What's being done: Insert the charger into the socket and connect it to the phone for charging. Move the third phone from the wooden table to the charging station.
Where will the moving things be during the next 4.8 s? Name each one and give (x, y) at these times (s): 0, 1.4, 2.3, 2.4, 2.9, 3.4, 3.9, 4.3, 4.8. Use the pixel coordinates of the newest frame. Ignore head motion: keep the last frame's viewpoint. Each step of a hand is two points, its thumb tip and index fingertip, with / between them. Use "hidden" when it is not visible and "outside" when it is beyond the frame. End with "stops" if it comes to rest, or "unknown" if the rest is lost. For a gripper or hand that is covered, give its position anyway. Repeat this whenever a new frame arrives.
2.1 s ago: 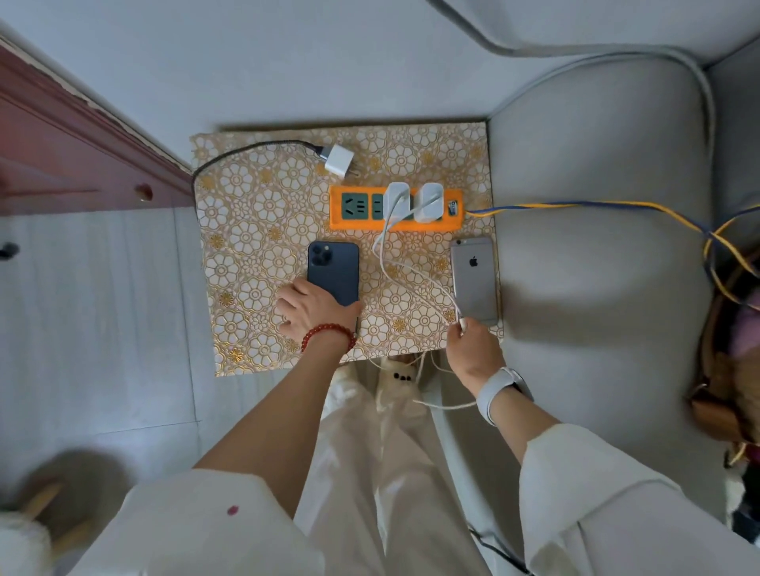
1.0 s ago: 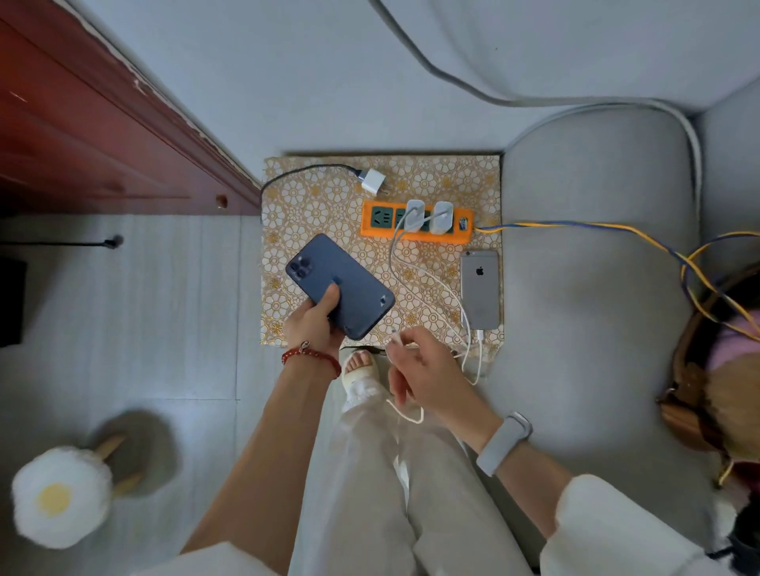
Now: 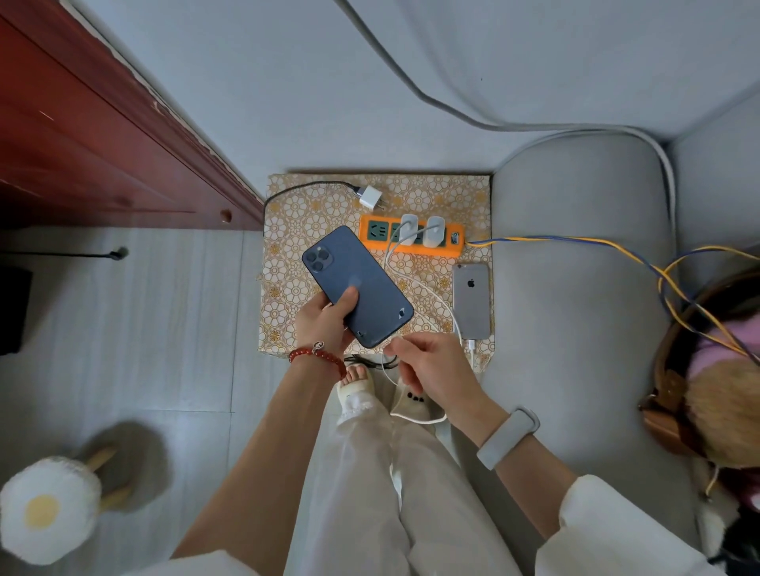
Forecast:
blue smartphone: (357, 286) (406, 307) (412, 303) (412, 303) (412, 303) hidden hidden hidden hidden
white charging cable: (416, 374) (483, 290) (434, 322) (434, 322) hidden hidden hidden hidden hidden
left hand: (354, 287)/(354, 286) (389, 311)/(386, 293) (344, 313)/(331, 294) (293, 319)/(280, 297) outside unknown
right hand: (394, 339)/(386, 361) (485, 287)/(487, 286) (436, 292)/(433, 286) (391, 293)/(389, 283) outside unknown

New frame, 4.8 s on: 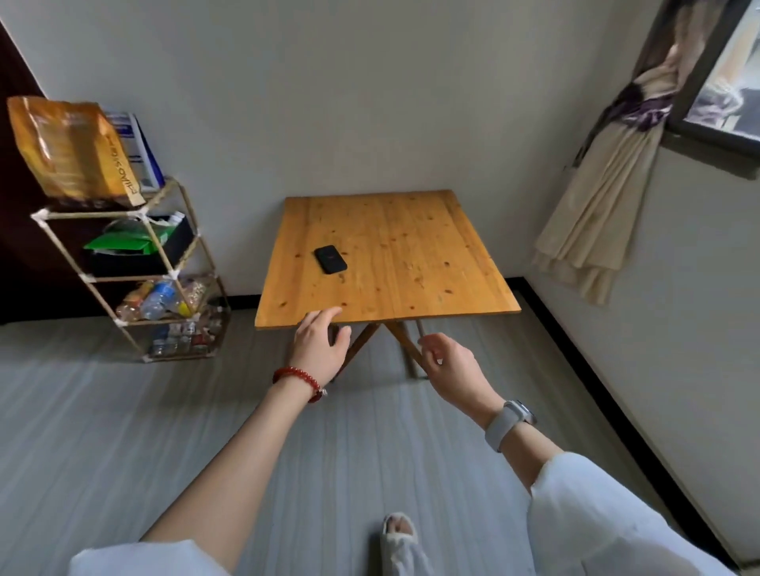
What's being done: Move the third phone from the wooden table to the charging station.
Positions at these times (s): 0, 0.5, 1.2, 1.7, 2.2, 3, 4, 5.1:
black smartphone with red spider case: (330, 259) (330, 259) (328, 256) (341, 260) (427, 302) outside hidden hidden
left hand: (345, 324)/(339, 308) (306, 273)/(301, 268) (307, 270)/(305, 258) (310, 266)/(308, 259) (392, 282)/(395, 275) outside unknown
right hand: (426, 348)/(418, 345) (365, 274)/(362, 275) (324, 265)/(336, 252) (333, 266)/(350, 258) (414, 310)/(436, 303) outside unknown

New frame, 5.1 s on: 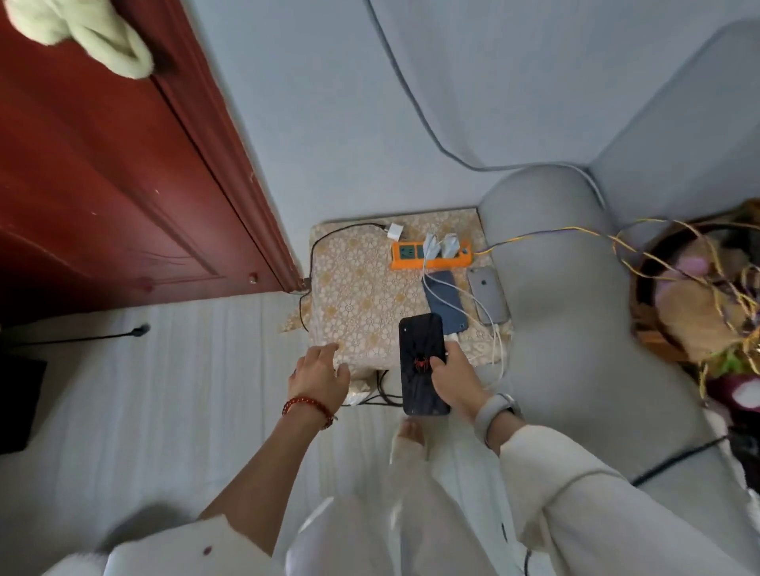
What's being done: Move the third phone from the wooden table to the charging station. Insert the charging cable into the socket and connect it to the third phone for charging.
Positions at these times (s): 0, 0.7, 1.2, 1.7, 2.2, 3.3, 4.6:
black smartphone with red spider case: (423, 365) (389, 311) stops
white charger plug: (394, 232) (394, 232) (394, 232) (401, 241) (408, 250) stops
black multi-head charging cable: (313, 247) (313, 247) (338, 238) (350, 273) (341, 265) (345, 256) (339, 255)
left hand: (343, 362)/(336, 343) (354, 313)/(350, 301) (344, 253)/(335, 231) (349, 268)/(352, 267) (340, 263)/(341, 262) (343, 252)/(346, 257) (337, 252)/(341, 257)
right hand: (432, 357)/(429, 348) (402, 310)/(403, 298) (391, 323)/(379, 292) (374, 271)/(370, 238) (392, 230)/(394, 236) (419, 235)/(415, 238) (419, 240)/(412, 239)

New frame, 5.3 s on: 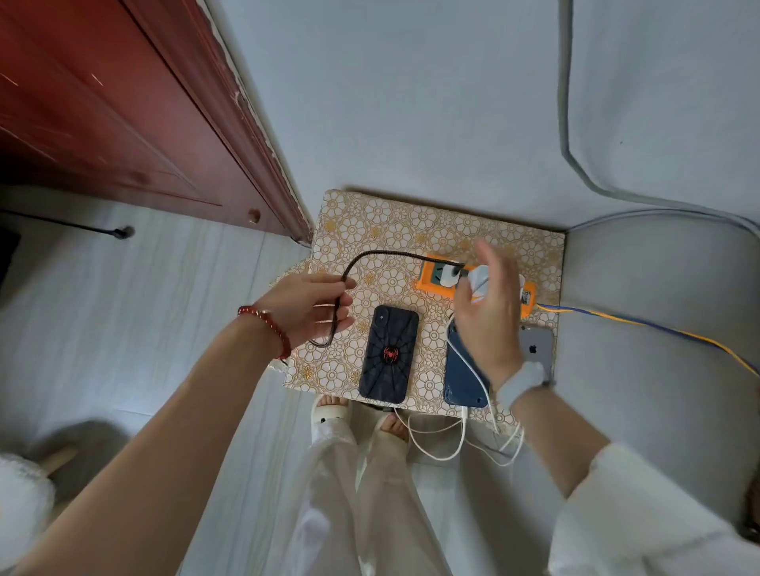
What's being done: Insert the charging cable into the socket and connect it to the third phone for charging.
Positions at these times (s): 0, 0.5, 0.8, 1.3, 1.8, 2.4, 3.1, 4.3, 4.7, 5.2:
black multi-head charging cable: (342, 285) (338, 384) (351, 404) (248, 431) (319, 535) (165, 508) (168, 540) outside (299, 545) (262, 523)
left hand: (345, 290)/(358, 289) (325, 288)/(339, 297) (316, 436)/(337, 416) (211, 418)/(226, 431) outside/(323, 548) (54, 480)/(82, 484) (155, 523)/(160, 508) (247, 569)/(252, 521) (239, 545)/(255, 549) (185, 538)/(205, 509)
right hand: (466, 279)/(477, 245) (336, 386)/(316, 390) (374, 383)/(358, 393) (317, 536)/(306, 541) (352, 482)/(322, 519) (344, 574)/outside outside outside outside (478, 502)/(479, 489)

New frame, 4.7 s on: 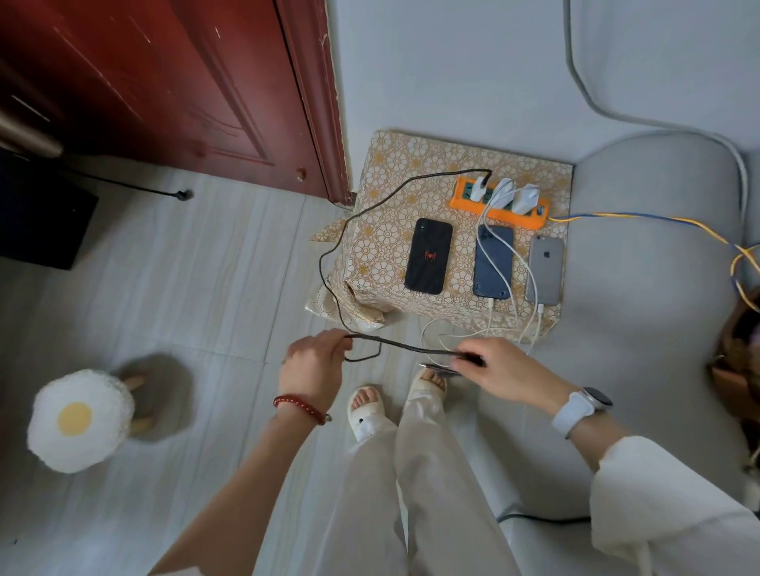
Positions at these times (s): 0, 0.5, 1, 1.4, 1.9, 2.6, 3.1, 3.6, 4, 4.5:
black multi-head charging cable: (380, 341) (348, 338) (400, 340) (398, 335) (394, 328) (413, 310) (432, 297) (433, 289) (437, 291) (436, 299)
left hand: (338, 339)/(348, 345) (294, 344)/(305, 331) (400, 329)/(414, 351) (388, 338)/(398, 348) (391, 333)/(396, 345) (411, 262)/(422, 261) (424, 258)/(419, 263) (434, 255)/(435, 261) stops
right hand: (448, 363)/(457, 371) (508, 327)/(508, 321) (459, 312)/(456, 267) (443, 286)/(429, 281) (430, 297)/(424, 293) (447, 269)/(445, 277) (466, 268)/(462, 270) (448, 288)/(443, 297) (452, 294)/(452, 300) (441, 302)/(439, 300)

